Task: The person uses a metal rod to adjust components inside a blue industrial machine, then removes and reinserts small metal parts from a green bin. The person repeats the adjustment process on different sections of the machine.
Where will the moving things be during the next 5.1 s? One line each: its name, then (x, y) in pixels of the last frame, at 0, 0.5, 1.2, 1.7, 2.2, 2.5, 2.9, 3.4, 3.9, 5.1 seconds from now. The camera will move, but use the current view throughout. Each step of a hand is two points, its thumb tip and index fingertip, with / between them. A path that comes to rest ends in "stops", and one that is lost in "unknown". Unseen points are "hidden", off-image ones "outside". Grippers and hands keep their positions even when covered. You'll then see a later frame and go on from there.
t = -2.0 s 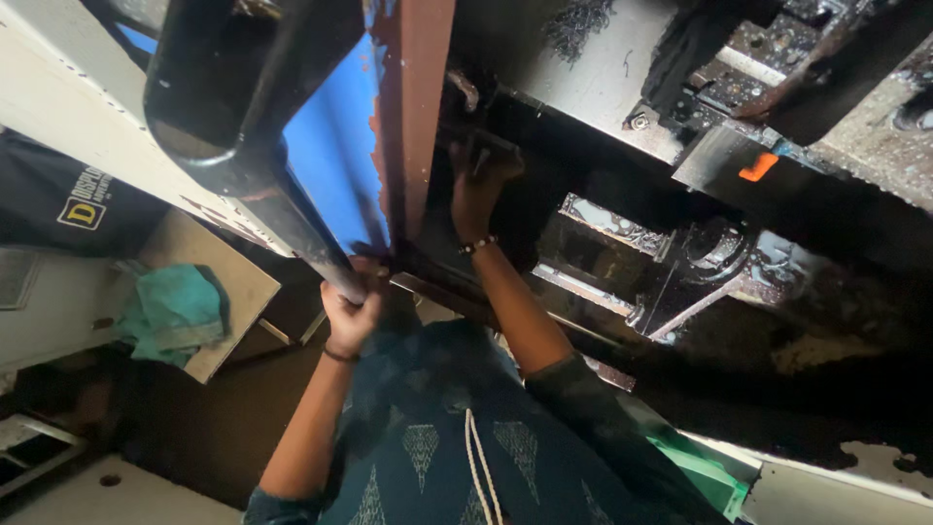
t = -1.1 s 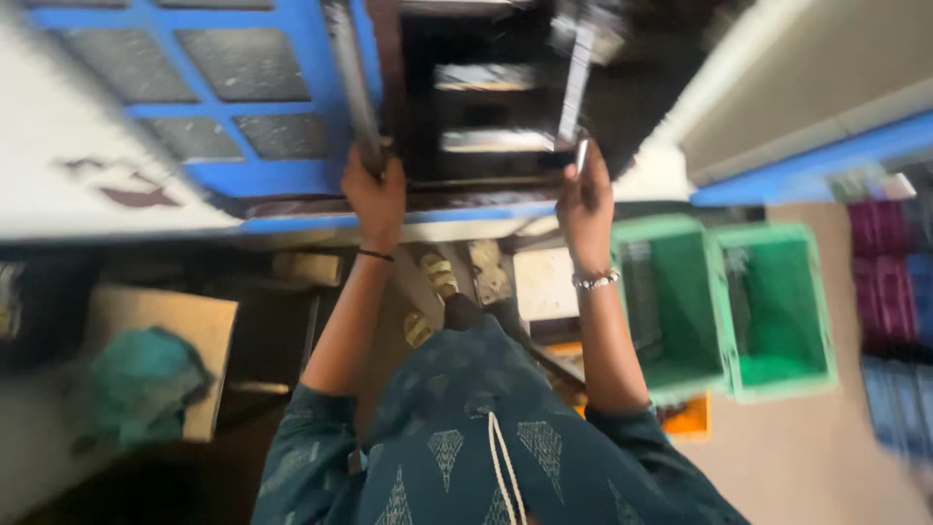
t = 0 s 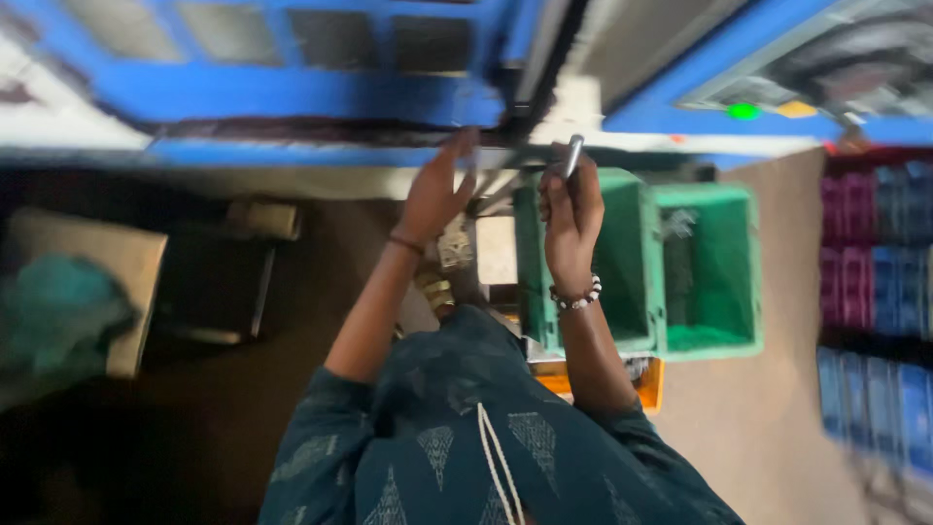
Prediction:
shiny machined metal rod: (571, 157) (159, 366) outside outside outside outside outside outside outside outside
left hand: (472, 167)/(466, 132) (243, 395)/(232, 385) outside outside outside outside outside outside outside outside
right hand: (552, 174)/(559, 148) (170, 383)/(146, 368) outside outside outside outside outside outside outside outside

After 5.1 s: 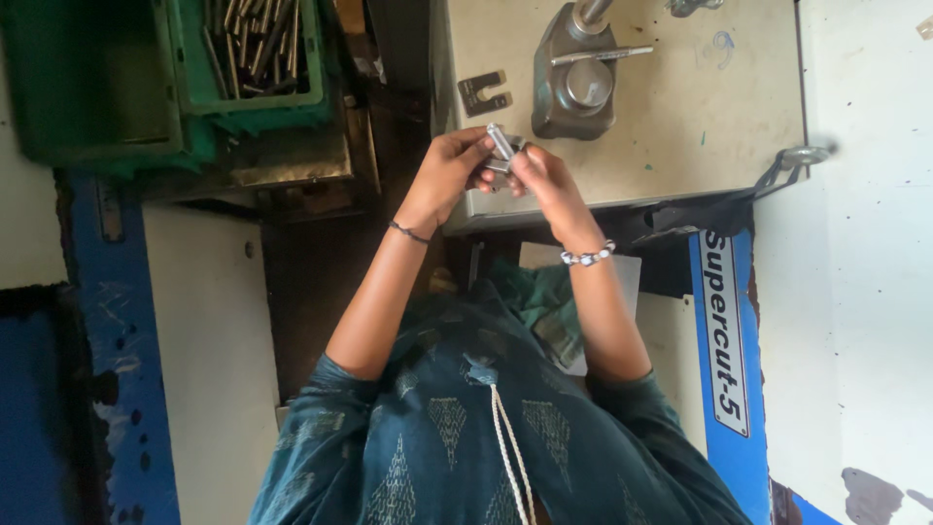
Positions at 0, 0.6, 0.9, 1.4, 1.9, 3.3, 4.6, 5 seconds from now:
blue sliding machine door with yellow-lit window panes: (36, 420) (36, 420) (36, 420) (36, 420) (36, 420) (36, 420) (36, 420) outside
shiny machined metal rod: (506, 147) (554, 124) (533, 133) (533, 113) (539, 125) (406, 106) hidden hidden
light metal snap gauge: (493, 160) (490, 131) (490, 131) (490, 131) (490, 131) (490, 131) hidden hidden
dark metal snap gauge: (484, 93) (484, 93) (483, 94) (503, 111) (520, 131) (491, 73) hidden hidden
left hand: (490, 142)/(503, 138) (479, 127)/(459, 73) (479, 93)/(424, 44) (493, 104)/(469, 66) (522, 116)/(513, 69) (393, 77)/(421, 89) outside outside
right hand: (510, 165)/(505, 165) (556, 133)/(544, 160) (537, 146)/(527, 163) (539, 127)/(531, 131) (546, 137)/(542, 144) (391, 113)/(398, 88) (279, 28)/(247, 27) (192, 71)/(178, 39)

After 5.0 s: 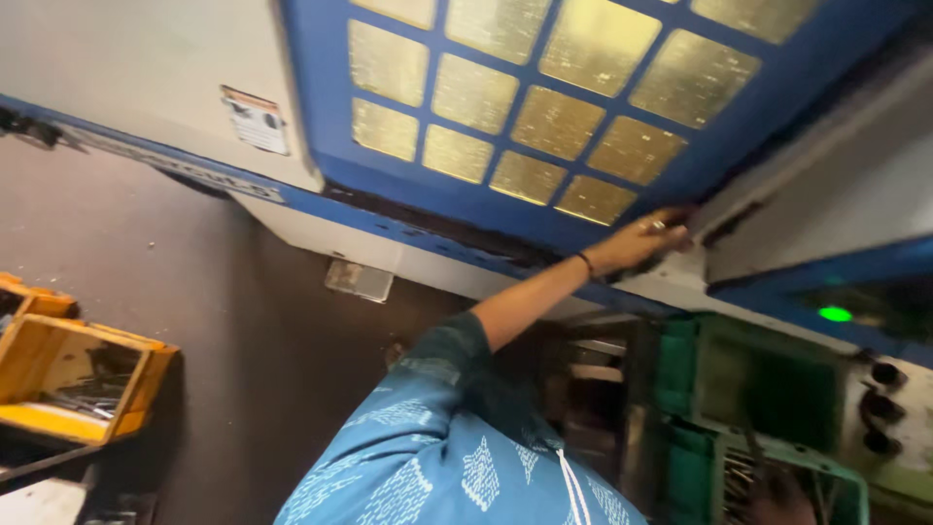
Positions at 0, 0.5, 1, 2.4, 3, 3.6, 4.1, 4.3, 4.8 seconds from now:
blue sliding machine door with yellow-lit window panes: (525, 102) (539, 114) (505, 122) (475, 77) (485, 88) (490, 84) (484, 89) (481, 84) (475, 88)
dark unmachined metal rod: (757, 455) (629, 320) hidden (499, 247) (493, 233) (496, 244) (533, 238) (541, 236) (550, 244)
left hand: (680, 231)/(688, 213) (674, 240)/(680, 222) (652, 248)/(659, 227) (647, 234)/(642, 211) (650, 240)/(649, 221) (646, 241)/(647, 223) (647, 238)/(637, 235) (648, 240)/(635, 233) (646, 246)/(627, 231)
right hand: (759, 467)/(783, 467) (651, 332)/(655, 322) (602, 224)/(588, 209) (504, 262)/(499, 235) (502, 237)/(500, 231) (512, 205)/(501, 223) (578, 196)/(556, 222) (581, 204)/(560, 226) (582, 213)/(565, 235)

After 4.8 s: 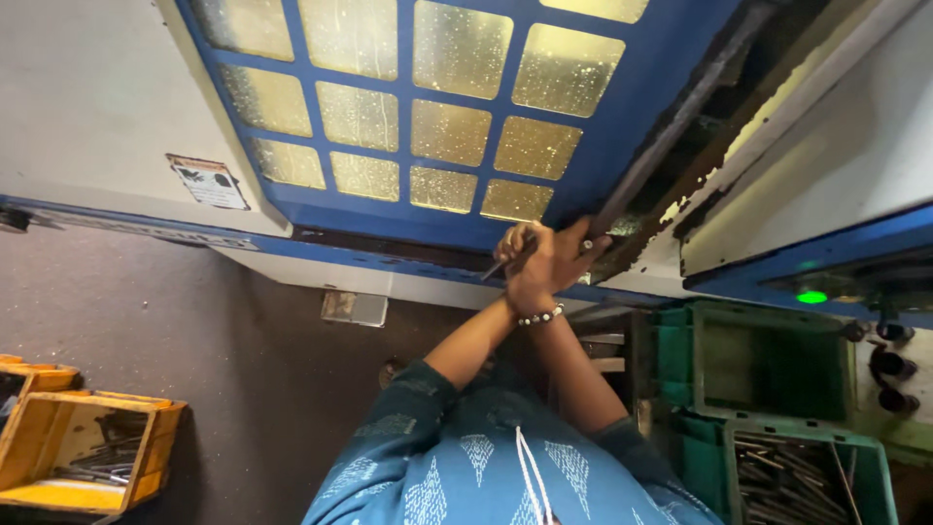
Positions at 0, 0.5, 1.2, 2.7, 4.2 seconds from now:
dark unmachined metal rod: (509, 258) (499, 263) (492, 268) stops
right hand: (536, 223)/(523, 247) (524, 215)/(511, 240) (501, 221)/(500, 237) (495, 226)/(495, 240) (492, 228)/(494, 242)

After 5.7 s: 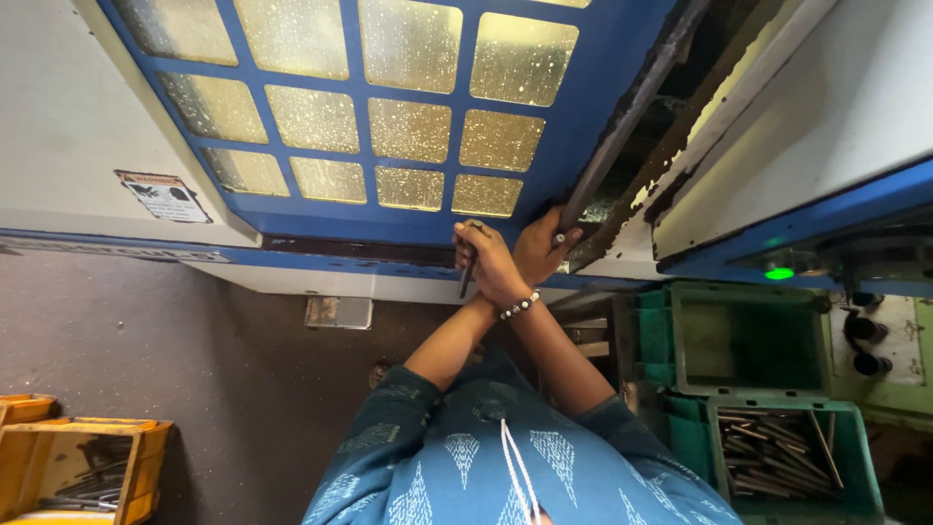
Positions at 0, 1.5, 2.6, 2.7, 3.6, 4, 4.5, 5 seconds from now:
blue sliding machine door with yellow-lit window panes: (386, 105) (371, 105) (391, 125) (387, 126) (400, 101) (398, 97) (397, 106) (388, 110)
dark unmachined metal rod: (468, 267) (468, 265) (459, 271) (457, 268) (472, 257) (456, 246) (467, 244) (439, 242)
left hand: (580, 229)/(572, 214) (572, 233)/(568, 215) (573, 226)/(561, 204) (574, 226)/(563, 204) (593, 239)/(582, 218) (598, 243)/(591, 221) (588, 246)/(579, 225) (553, 238)/(547, 219)
right hand: (459, 226)/(462, 238) (447, 239)/(452, 250) (445, 275)/(444, 289) (445, 274)/(442, 286) (463, 238)/(457, 237) (448, 214)/(444, 223) (483, 199)/(471, 228) (458, 204)/(449, 232)

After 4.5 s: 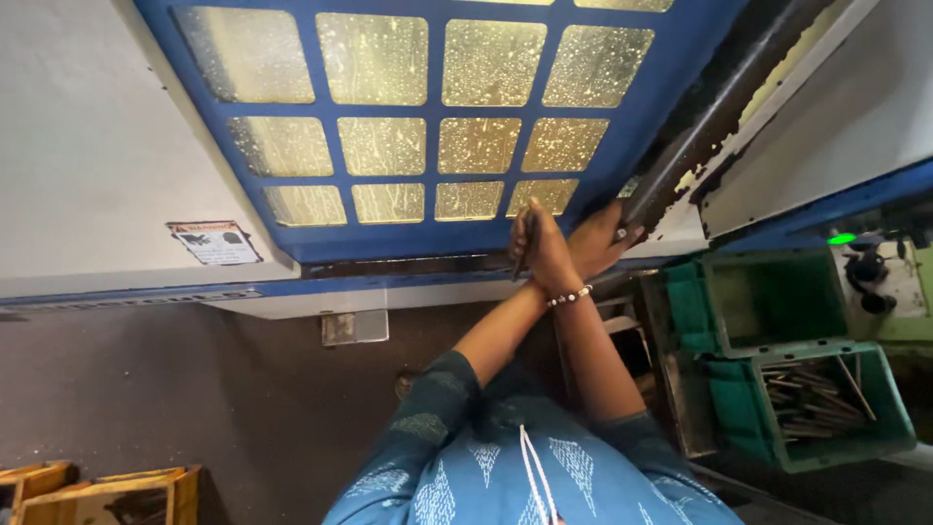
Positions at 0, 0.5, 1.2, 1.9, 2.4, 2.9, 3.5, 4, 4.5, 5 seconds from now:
blue sliding machine door with yellow-lit window panes: (430, 117) (422, 121) (379, 128) (290, 133) (274, 132) (275, 145) (292, 157) (285, 147) (283, 153) (280, 145)
dark unmachined metal rod: (523, 245) (496, 247) (450, 210) (414, 182) (437, 121) (404, 124) (400, 117) (404, 122) (398, 117) hidden
shiny machined steel rod: hidden hidden hidden (403, 118) (438, 141) (414, 157) (423, 151) (408, 145) (408, 141) (582, 213)
left hand: (639, 232)/(624, 212) (605, 228)/(592, 210) (503, 206)/(518, 210) (381, 234)/(374, 214) (378, 239)/(369, 222) (377, 238)/(366, 224) (376, 237)/(365, 226) (379, 239)/(374, 231) (374, 233)/(365, 222) (360, 229)/(365, 232)
right hand: (534, 199)/(524, 229) (510, 207)/(505, 236) (514, 213)/(492, 216) (420, 122)/(408, 129) (477, 111)/(448, 117) (422, 102)/(404, 123) (405, 138)/(415, 120) (394, 167)/(416, 123) (390, 165)/(418, 128) (580, 213)/(564, 218)

